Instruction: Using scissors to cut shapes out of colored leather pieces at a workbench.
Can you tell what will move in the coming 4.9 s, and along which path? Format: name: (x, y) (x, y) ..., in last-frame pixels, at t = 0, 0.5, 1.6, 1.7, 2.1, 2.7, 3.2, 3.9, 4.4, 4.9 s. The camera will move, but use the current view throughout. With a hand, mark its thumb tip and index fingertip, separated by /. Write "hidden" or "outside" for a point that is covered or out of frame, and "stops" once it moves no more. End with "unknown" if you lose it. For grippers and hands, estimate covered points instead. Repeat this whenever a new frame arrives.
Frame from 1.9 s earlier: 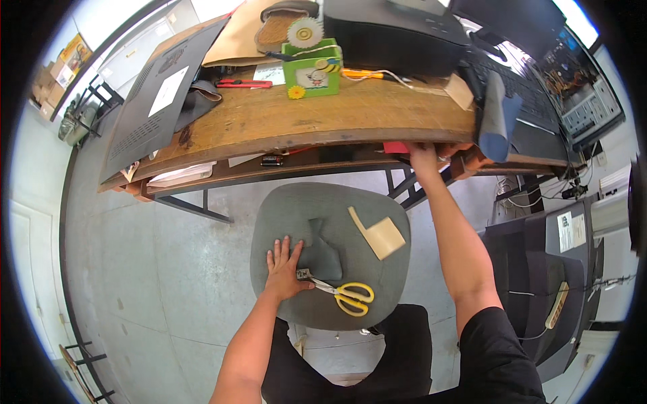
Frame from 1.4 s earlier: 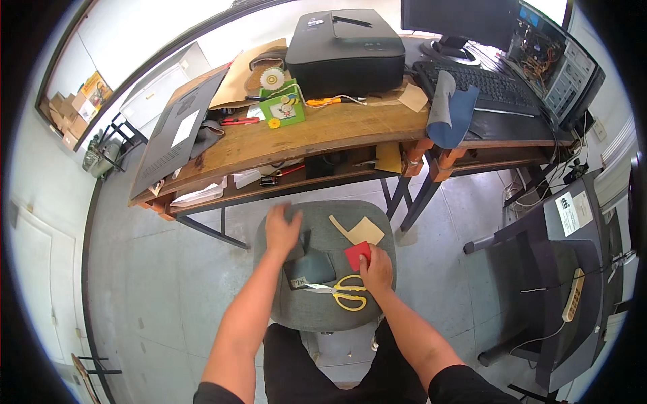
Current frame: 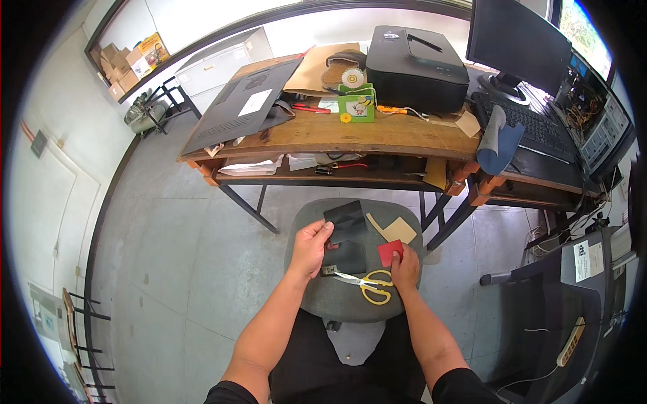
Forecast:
red leather square: (390, 252) (372, 250) (332, 319) (329, 323) (321, 336) (321, 337) (322, 334) (338, 345) (431, 326) (458, 318)
black leather square: (345, 221) (346, 253) (327, 300) (324, 305) (317, 317) (315, 317) (319, 314) (338, 320) (334, 312) (258, 293)
left hand: (330, 223)/(334, 230) (340, 263)/(347, 265) (313, 324)/(322, 309) (310, 329)/(318, 314) (299, 340)/(308, 325) (305, 330)/(300, 324) (305, 327)/(301, 320) (320, 338)/(320, 328) (316, 324)/(317, 315) (249, 301)/(247, 290)
right hand: (396, 253)/(402, 243) (385, 246)/(387, 229) (358, 322)/(358, 297) (356, 326)/(354, 302) (343, 339)/(342, 315) (339, 352)/(348, 341) (338, 348)/(345, 338) (363, 347)/(371, 340) (448, 336)/(457, 327) (473, 326)/(478, 313)

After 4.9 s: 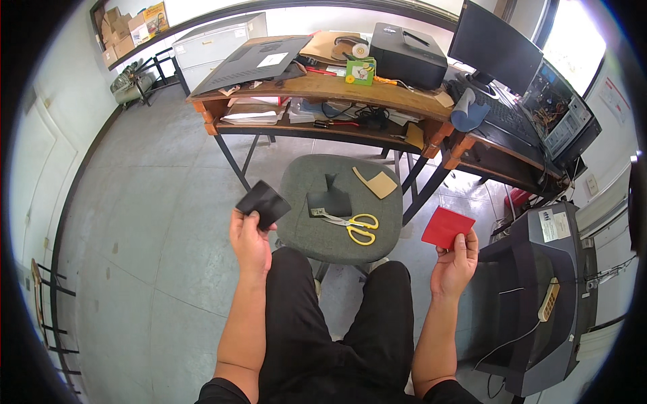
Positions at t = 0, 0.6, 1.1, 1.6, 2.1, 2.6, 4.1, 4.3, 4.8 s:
red leather square: (448, 229) (388, 207) (366, 188) (360, 190) (357, 189) (351, 186) (345, 180) (349, 184) (358, 181)
black leather square: (264, 205) (319, 194) (338, 184) (345, 186) (350, 180) (349, 175) hidden (345, 177) (340, 181)
left hand: (254, 212)/(254, 201) (314, 197)/(313, 193) (329, 184)/(335, 185) (336, 188)/(346, 189) (342, 186)/(351, 186) (344, 185)/(349, 181) (338, 181)/(340, 177) (342, 185)/(344, 181) (343, 189)/(344, 181)
right hand: (463, 235)/(464, 224) (409, 201)/(408, 197) (377, 185)/(379, 186) (370, 187)/(374, 186) (365, 188)/(369, 190) (366, 185)/(370, 183) (359, 191)/(361, 188) (362, 190)/(365, 189) (372, 188)/(372, 189)

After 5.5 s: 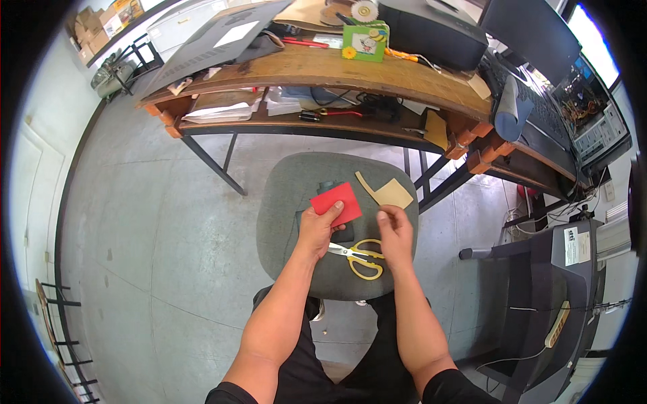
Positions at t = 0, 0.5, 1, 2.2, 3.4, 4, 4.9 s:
red leather square: (337, 204) (332, 219) (347, 249) (364, 290) stops
yellow-handled scissors: (353, 255) (355, 258) (425, 300) (395, 360) (395, 353) (394, 346) (396, 341)
left hand: (339, 202)/(340, 199) (305, 209)/(335, 207) (269, 225)/(357, 230) (360, 286)/(377, 275) (361, 290)/(375, 278) stops
right hand: (379, 215)/(380, 211) (373, 266)/(372, 248) (413, 302)/(416, 290) (372, 354)/(387, 324) (373, 342)/(388, 330) (374, 336)/(387, 326) (375, 329)/(386, 325)

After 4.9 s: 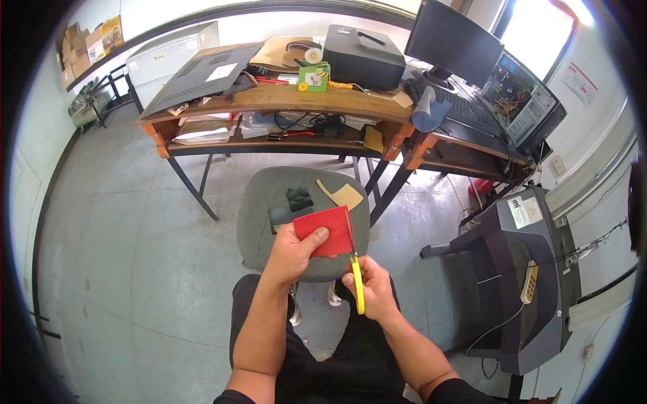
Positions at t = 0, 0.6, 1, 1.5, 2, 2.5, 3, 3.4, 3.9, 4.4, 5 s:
red leather square: (323, 231) (329, 237) (328, 237) (330, 243) (331, 243) (329, 243) (326, 240) (326, 240) (320, 233) (279, 212) (280, 211)
yellow-handled scissors: (356, 264) (361, 265) (359, 263) (361, 266) (363, 263) (362, 255) (356, 248) (356, 237) (344, 223) (331, 236) (336, 207)
left hand: (325, 228)/(334, 223) (332, 236)/(339, 230) (332, 235)/(338, 230) (334, 241)/(341, 238) (336, 240)/(343, 238) (334, 241)/(341, 238) (331, 238)/(337, 236) (330, 239)/(335, 237) (323, 230)/(327, 228) (278, 211)/(282, 208) (276, 210)/(278, 205)
right hand: (341, 274)/(350, 274) (342, 274)/(349, 270) (342, 273)/(350, 271) (343, 274)/(347, 267) (343, 272)/(350, 271) (342, 267)/(344, 261) (338, 262)/(342, 262) (336, 258)/(338, 254) (330, 243)/(331, 250) (324, 265)/(337, 249) (338, 232)/(343, 226)

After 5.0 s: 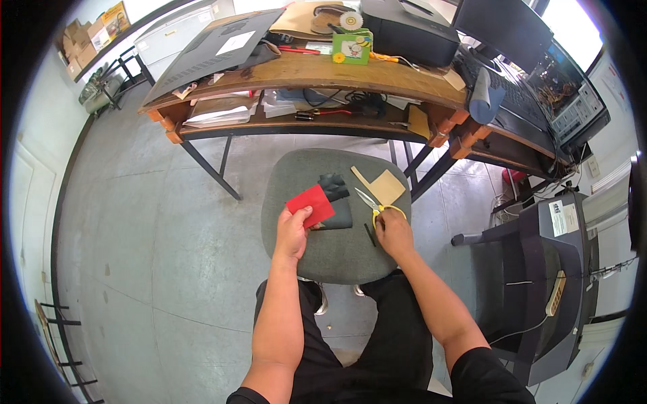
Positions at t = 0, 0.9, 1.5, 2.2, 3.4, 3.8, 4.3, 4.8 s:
red leather square: (311, 206) (310, 197) (316, 200) (332, 202) (335, 201) (333, 201) (335, 202) (320, 192)
black leather square: (334, 187) (334, 187) (334, 189) (349, 198) (335, 185) (339, 189) (345, 195) (338, 215)
left hand: (307, 206)/(309, 199) (297, 198)/(307, 193) (308, 200)/(307, 193) (321, 205)/(313, 193) (323, 202)/(317, 197) (319, 203)/(316, 202) (322, 203)/(323, 202) (308, 198)/(308, 202)
right hand: (375, 226)/(381, 219) (394, 125)/(396, 123) (341, 191)/(347, 188) (351, 200)/(341, 197) (354, 202)/(351, 193) (349, 203)/(349, 190) (340, 209)/(354, 187) (352, 204)/(354, 195)

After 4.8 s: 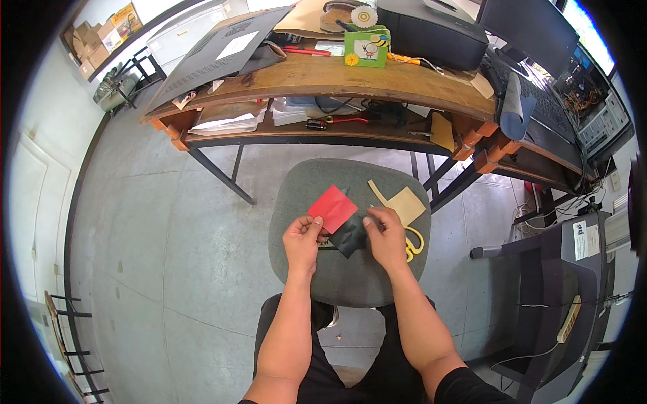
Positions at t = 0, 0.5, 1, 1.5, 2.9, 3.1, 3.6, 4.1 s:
red leather square: (332, 209) (350, 212) (345, 233) (331, 227) (362, 275) (362, 276) stops
yellow-handled scissors: (407, 236) (407, 236) (407, 236) (392, 239) (373, 335) (374, 334) (381, 330) (379, 338)
left hand: (318, 216)/(318, 219) (334, 224)/(334, 224) (342, 231)/(346, 225) (334, 222)/(334, 216) (371, 270)/(369, 259) (372, 272)/(370, 261) stops
right hand: (366, 222)/(369, 212) (369, 220)/(371, 206) (373, 224)/(374, 208) (402, 250)/(410, 237) (384, 321)/(378, 304) (380, 321)/(378, 305) (383, 317)/(382, 306) (381, 325)/(378, 305)

